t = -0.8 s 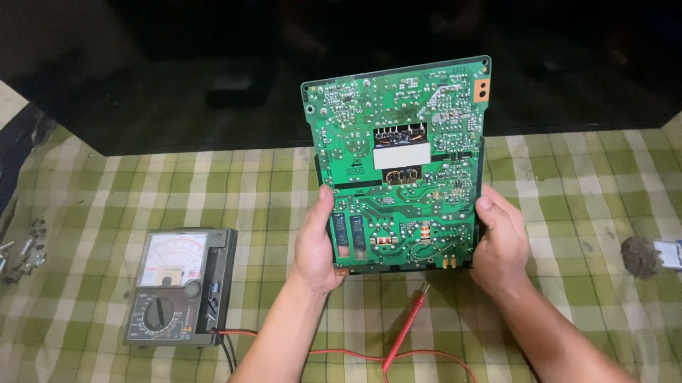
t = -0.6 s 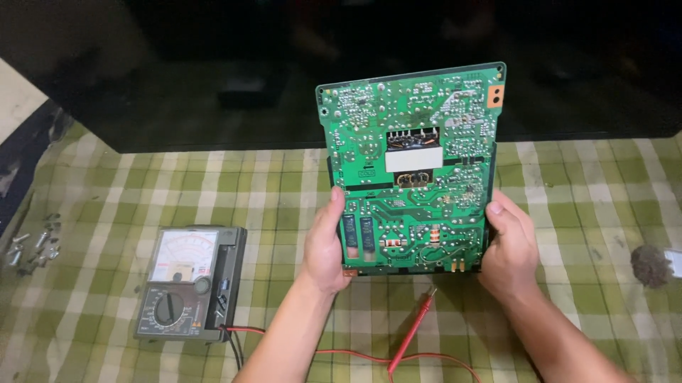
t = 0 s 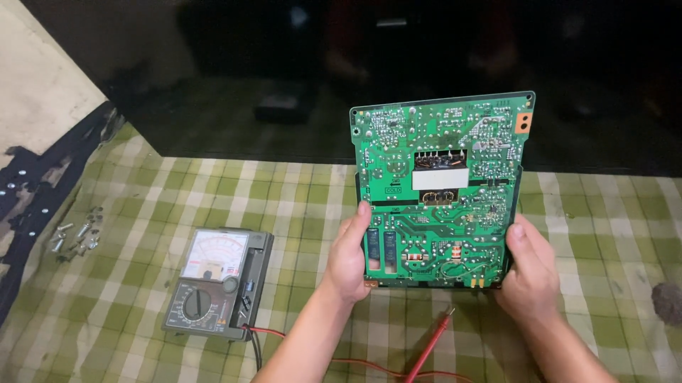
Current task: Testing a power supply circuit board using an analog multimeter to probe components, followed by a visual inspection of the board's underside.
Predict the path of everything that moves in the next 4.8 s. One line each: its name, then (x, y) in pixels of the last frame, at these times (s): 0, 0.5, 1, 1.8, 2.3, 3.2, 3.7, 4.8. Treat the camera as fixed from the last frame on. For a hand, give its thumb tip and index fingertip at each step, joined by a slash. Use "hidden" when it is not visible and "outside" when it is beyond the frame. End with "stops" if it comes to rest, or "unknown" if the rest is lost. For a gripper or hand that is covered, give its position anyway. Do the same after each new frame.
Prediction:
green power supply circuit board: (439, 191) (435, 191) (435, 190) (435, 191) (436, 193) (433, 190) (427, 180) outside
left hand: (368, 204)/(396, 222) (367, 205)/(398, 214) (368, 205)/(399, 218) (369, 205)/(398, 224) (370, 207)/(400, 218) (367, 206)/(400, 203) (364, 212)/(367, 222) outside
right hand: (515, 226)/(477, 217) (509, 223)/(473, 208) (508, 220)/(475, 204) (508, 219)/(477, 201) (508, 221)/(474, 205) (506, 220)/(477, 202) (484, 252)/(472, 228) (422, 220)/(421, 216)

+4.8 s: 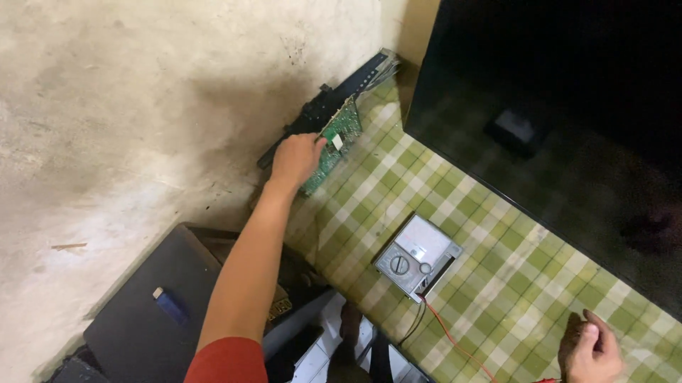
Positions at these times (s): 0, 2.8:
green power supply circuit board: (332, 147) (282, 169)
gray analog multimeter: (419, 256) (436, 318)
left hand: (325, 141)/(316, 144) outside/(407, 285)

